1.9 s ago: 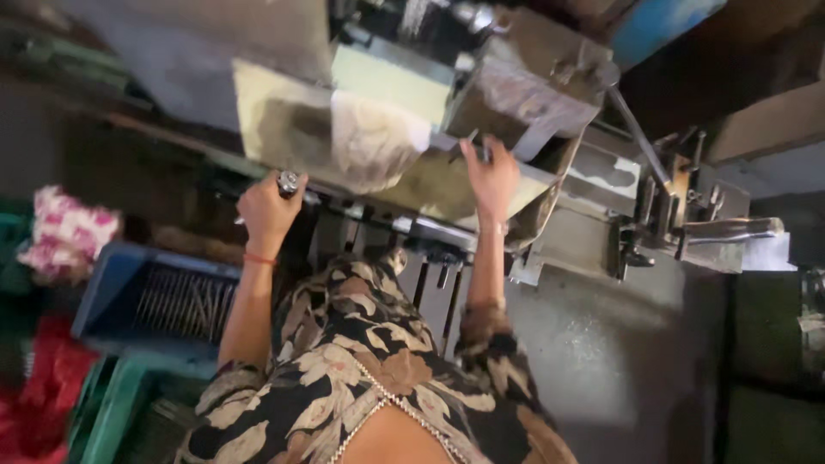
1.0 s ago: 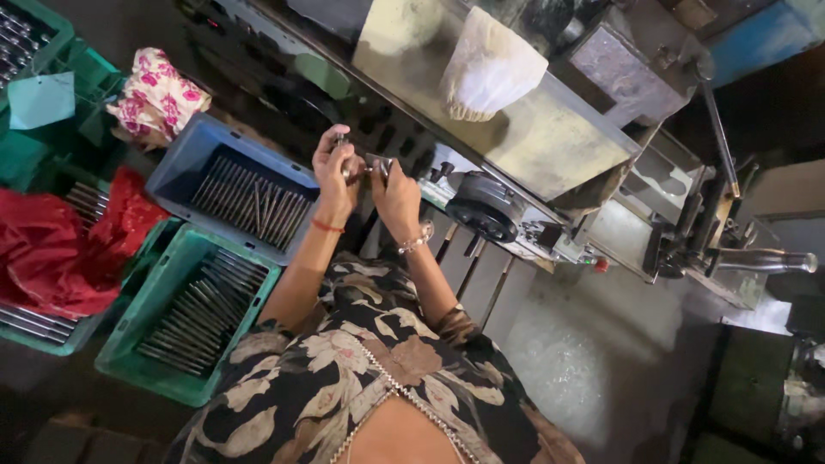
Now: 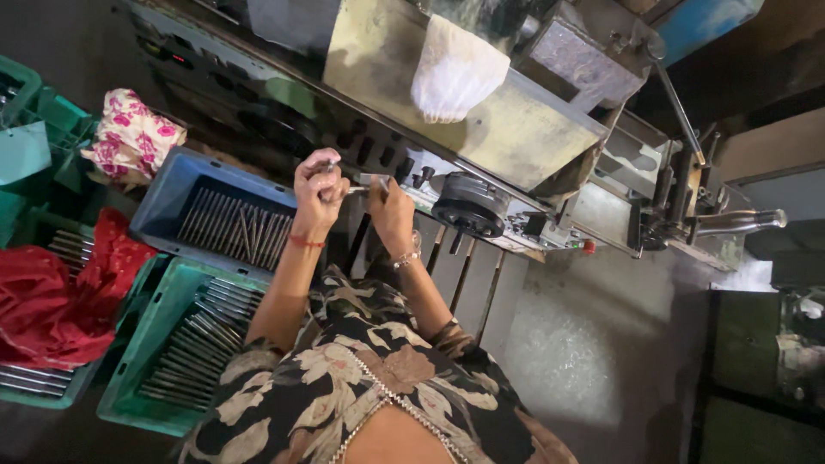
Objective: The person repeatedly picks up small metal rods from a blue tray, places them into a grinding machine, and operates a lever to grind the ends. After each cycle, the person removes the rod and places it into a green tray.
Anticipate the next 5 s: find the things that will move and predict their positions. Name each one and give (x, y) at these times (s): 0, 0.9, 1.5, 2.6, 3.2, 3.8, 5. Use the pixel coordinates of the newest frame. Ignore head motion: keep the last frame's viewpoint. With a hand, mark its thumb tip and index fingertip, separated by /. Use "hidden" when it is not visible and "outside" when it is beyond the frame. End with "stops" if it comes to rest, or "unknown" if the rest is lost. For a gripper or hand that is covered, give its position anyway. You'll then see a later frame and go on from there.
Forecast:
steel rod: (348, 189) (357, 162) (329, 152) (263, 199) (296, 220) hidden hidden
ring clamp with T-screw: (325, 173) (332, 153) (343, 136) (265, 190) (351, 151) (440, 211) (389, 196)
metal measuring gauge: (370, 180) (390, 160) (545, 99) stops
left hand: (331, 173)/(336, 159) (324, 118)/(320, 128) (359, 144)/(337, 136) (277, 161)/(278, 192) (309, 205)/(300, 209) (227, 303)/(224, 305) (384, 199)/(386, 169)
right hand: (372, 179)/(378, 190) (399, 169)/(400, 171) (531, 100)/(533, 104) (300, 172)/(292, 173) (379, 159)/(378, 152) (459, 213)/(458, 210) (419, 206)/(414, 200)

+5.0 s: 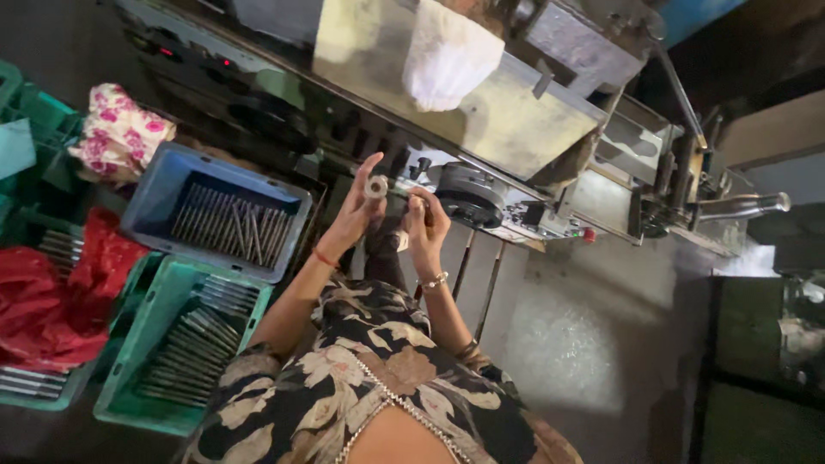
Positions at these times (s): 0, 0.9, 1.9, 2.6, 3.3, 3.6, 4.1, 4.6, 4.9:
steel rod: (375, 196) (388, 219) (375, 194) (384, 196) (395, 195) (396, 187) (412, 157) (410, 173) (391, 195)
ring clamp with T-screw: (384, 188) (398, 213) (389, 180) (396, 192) (407, 193) (411, 188) (435, 140) (430, 169) (423, 182)
left hand: (379, 191)/(380, 161) (406, 231)/(403, 205) (399, 175)/(394, 182) (411, 199)/(403, 195) (426, 199)/(416, 198) (425, 184)/(418, 184) (449, 142)/(440, 144) (443, 180)/(436, 179) (440, 183)/(433, 181)
right hand: (415, 198)/(410, 191) (427, 200)/(413, 220) (418, 200)/(417, 200) (411, 220)/(430, 211) (420, 217)/(442, 219) (414, 225)/(418, 236) (449, 185)/(464, 197) (435, 217)/(438, 220) (424, 228)/(438, 236)

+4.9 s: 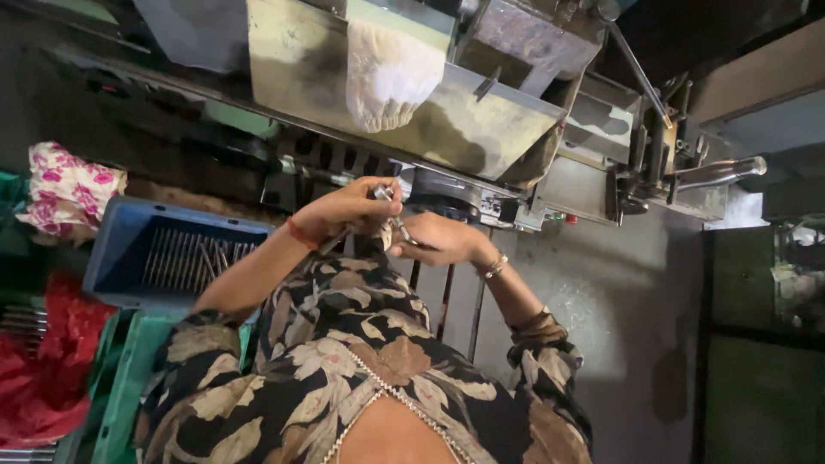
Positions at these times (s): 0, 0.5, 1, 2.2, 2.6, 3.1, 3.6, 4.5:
steel rod: (355, 219) (370, 173) (372, 183) (368, 188) (357, 190) (369, 175) (385, 169) outside
ring clamp with T-screw: (387, 200) (383, 159) (391, 170) (388, 164) (384, 171) (388, 166) (407, 146) outside
tailstock lever: (639, 73) (639, 73) (639, 73) (639, 73) (639, 73) (639, 73) (639, 73) (617, 90)
left hand: (403, 201)/(396, 199) (403, 161)/(392, 160) (404, 182)/(395, 179) (403, 167)/(392, 166) (394, 177)/(387, 177) (403, 175)/(396, 173) (424, 149)/(413, 150) outside
right hand: (394, 246)/(411, 251) (386, 219)/(399, 226) (406, 233)/(415, 234) (408, 208)/(417, 210) (404, 221)/(404, 221) (401, 216)/(403, 219) (427, 187)/(425, 195) (647, 131)/(646, 146)

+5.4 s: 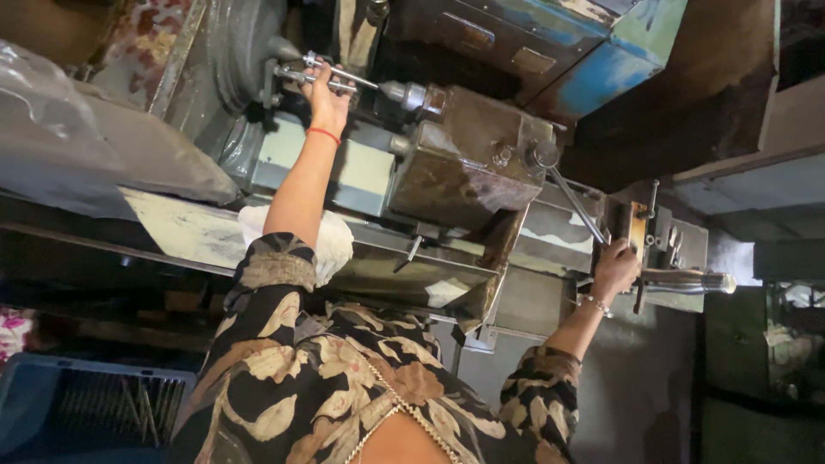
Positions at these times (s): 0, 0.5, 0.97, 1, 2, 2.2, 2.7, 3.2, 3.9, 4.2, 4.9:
steel rod: (325, 84) (327, 94) (304, 149) (294, 165) (136, 359) (126, 383) (141, 360) (230, 352) hidden hidden hidden
steel rod: hidden hidden hidden hidden hidden hidden hidden hidden hidden (162, 442) (225, 357)
ring clamp with T-screw: (312, 59) (308, 58) (301, 120) (292, 138) (134, 350) (154, 366) (165, 350) (241, 298) (331, 330) (325, 333) (230, 343)
tailstock lever: (577, 206) (583, 219) (583, 226) stops
left hand: (326, 42)/(313, 39) (319, 45)/(309, 56) (324, 143)/(311, 164) (315, 159)/(301, 183) (145, 322)/(148, 352) (161, 346)/(143, 369) (140, 328)/(153, 329) (237, 342)/(238, 337) (173, 423)/(148, 420) (173, 417)/(134, 418) (238, 351)/(232, 329)
right hand: (624, 234)/(617, 246) (621, 275)/(616, 270) (488, 334)/(475, 349) (490, 332)/(476, 347) (176, 323)/(181, 337) (177, 329)/(175, 338) (148, 348)/(148, 332) (270, 303)/(268, 295) (351, 335)/(350, 329) (341, 339)/(342, 331) (262, 351)/(259, 340)

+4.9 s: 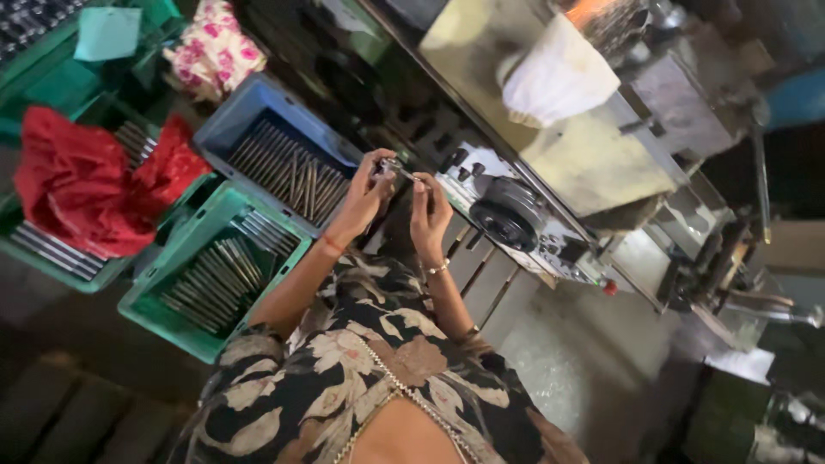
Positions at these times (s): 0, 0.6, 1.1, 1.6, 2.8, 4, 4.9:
steel rod: (379, 178) (373, 180) (397, 188) (409, 191) (300, 217) (487, 119) (556, 47)
ring clamp with T-screw: (392, 166) (390, 164) (410, 184) (430, 186) (291, 186) (523, 88) hidden
tailstock lever: (762, 180) (762, 180) (762, 180) (762, 180) (762, 180) (762, 180) (724, 186)
left hand: (394, 176)/(394, 157) (410, 170)/(401, 168) (430, 191)/(419, 183) (439, 189)/(433, 187) (287, 173)/(287, 188) (527, 78)/(526, 80) outside
right hand: (420, 182)/(416, 175) (425, 185)/(421, 194) (429, 208)/(438, 200) (432, 230)/(425, 236) (423, 238)/(422, 249) (704, 215)/(689, 230) (719, 242)/(702, 253)

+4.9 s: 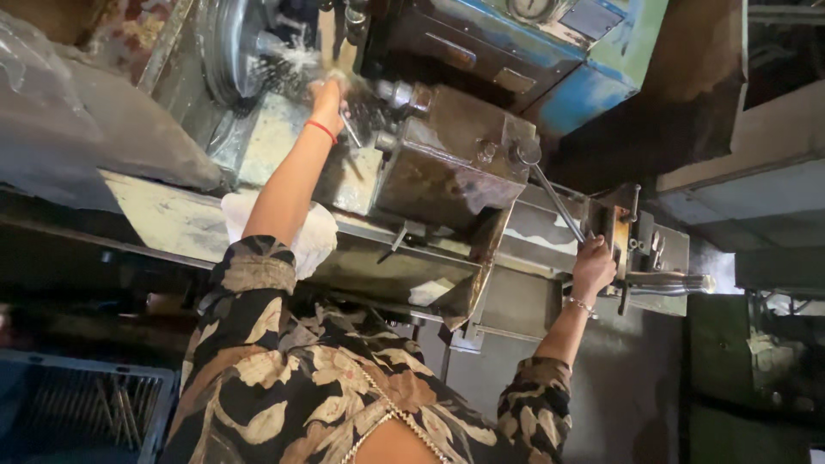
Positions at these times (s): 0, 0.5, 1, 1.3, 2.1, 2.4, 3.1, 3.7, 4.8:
steel rod: hidden hidden hidden (336, 74) (353, 86) (347, 95) (331, 84) (329, 80) (154, 299)
steel rod: (347, 126) (345, 127) (347, 122) (347, 114) (367, 83) (358, 92) (341, 74) (341, 70) (349, 62)
ring clamp with T-screw: hidden hidden hidden (325, 83) (340, 56) (328, 69) (306, 58) (302, 55) hidden
tailstock lever: (558, 202) (560, 204) (562, 206) (560, 207) (563, 213) (566, 209) (566, 205) (565, 210) (584, 194)
left hand: (342, 57)/(338, 62) (335, 53)/(332, 59) (335, 49)/(332, 56) (332, 48)/(331, 46) (363, 53)/(346, 40) (354, 60)/(332, 49) (333, 50)/(306, 42) (326, 39)/(300, 33) (207, 270)/(179, 275)
right hand: (601, 231)/(593, 243) (606, 234)/(599, 248) (608, 234)/(602, 251) (603, 238)/(598, 255) (614, 235)/(608, 247) (615, 233)/(609, 246) (613, 230)/(605, 245) (596, 249)/(596, 254) (431, 298)/(427, 285)

